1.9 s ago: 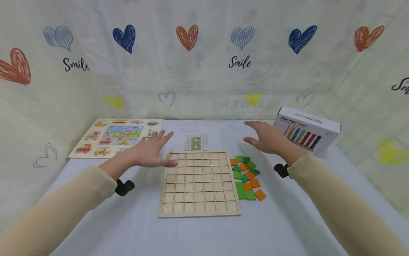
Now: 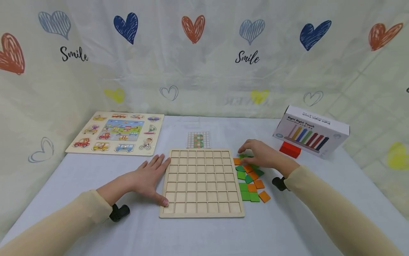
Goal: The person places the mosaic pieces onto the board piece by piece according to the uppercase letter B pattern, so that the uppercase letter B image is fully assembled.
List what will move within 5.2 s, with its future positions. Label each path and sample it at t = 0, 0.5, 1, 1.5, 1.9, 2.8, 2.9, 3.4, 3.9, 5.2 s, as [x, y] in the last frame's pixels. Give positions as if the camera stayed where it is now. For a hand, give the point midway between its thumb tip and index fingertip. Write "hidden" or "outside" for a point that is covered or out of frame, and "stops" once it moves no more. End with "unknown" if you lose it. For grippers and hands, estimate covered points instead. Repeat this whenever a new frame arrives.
orange square tile: [238, 161] [237, 160] [231, 155] [197, 159] [192, 161] stops
light green square tile: [243, 156] [243, 156] [243, 156] [243, 156] [243, 156] [243, 156] [243, 156] [244, 157] [245, 157] [204, 160]
right hand: [245, 159] [243, 162] [237, 157] [204, 161] [198, 162] [198, 162] [198, 161] [229, 153] [250, 158] [210, 162]

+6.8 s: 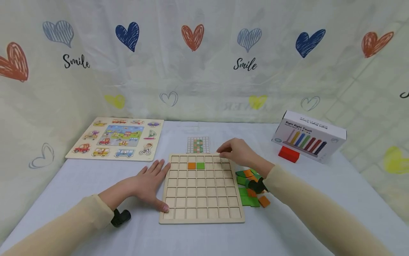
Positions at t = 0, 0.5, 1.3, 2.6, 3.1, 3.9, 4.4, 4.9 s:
dark green quarter-circle tile: [252, 163] [252, 163] [241, 160] [208, 166] stops
right hand: [224, 155] [253, 163] [245, 161] [213, 165] [217, 164] [259, 168] [251, 173] [251, 171]

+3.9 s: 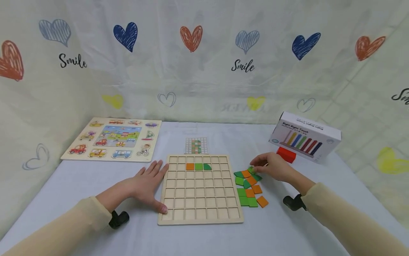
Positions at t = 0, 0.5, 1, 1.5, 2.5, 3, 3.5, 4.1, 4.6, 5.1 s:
orange square tile: [246, 174] [246, 173] [244, 169] [243, 166] [211, 173] stops
right hand: [256, 168] [249, 174] [249, 171] [250, 168] [217, 175] [215, 176] [215, 175] [215, 176] [236, 167] [252, 167]

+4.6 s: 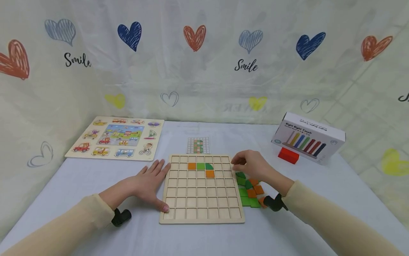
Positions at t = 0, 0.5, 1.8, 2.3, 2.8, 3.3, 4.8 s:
dark green quarter-circle tile: [240, 175] [240, 175] [240, 174] [231, 171] [219, 172] [219, 174] [210, 182]
right hand: [238, 167] [254, 168] [244, 176] [235, 172] [223, 174] [222, 171] [216, 181]

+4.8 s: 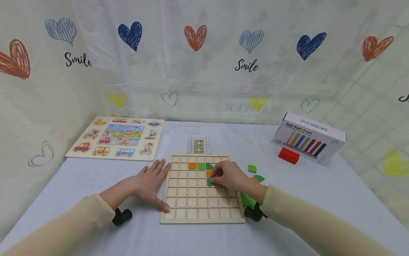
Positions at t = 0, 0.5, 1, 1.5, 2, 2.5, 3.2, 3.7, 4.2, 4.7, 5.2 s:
light green square tile: [252, 169] [252, 169] [252, 169] [252, 169] [252, 169] [252, 169] [252, 169] [252, 168] [252, 167] [228, 170] [205, 180]
right hand: [217, 181] [218, 183] [229, 176] [261, 175] [258, 180] [259, 182] [260, 181] [259, 171] [258, 170] [235, 172] [211, 182]

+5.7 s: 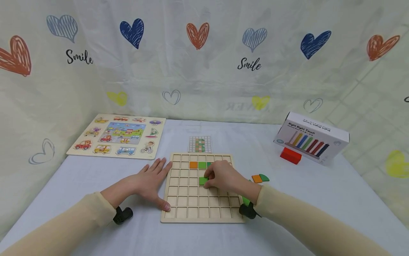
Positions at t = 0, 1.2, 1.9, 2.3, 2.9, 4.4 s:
orange square tile: [257, 178] [257, 178] [257, 178] [256, 179] [255, 175] [208, 172]
right hand: [209, 185] [216, 178] [264, 169] [262, 180] [261, 178] [215, 174]

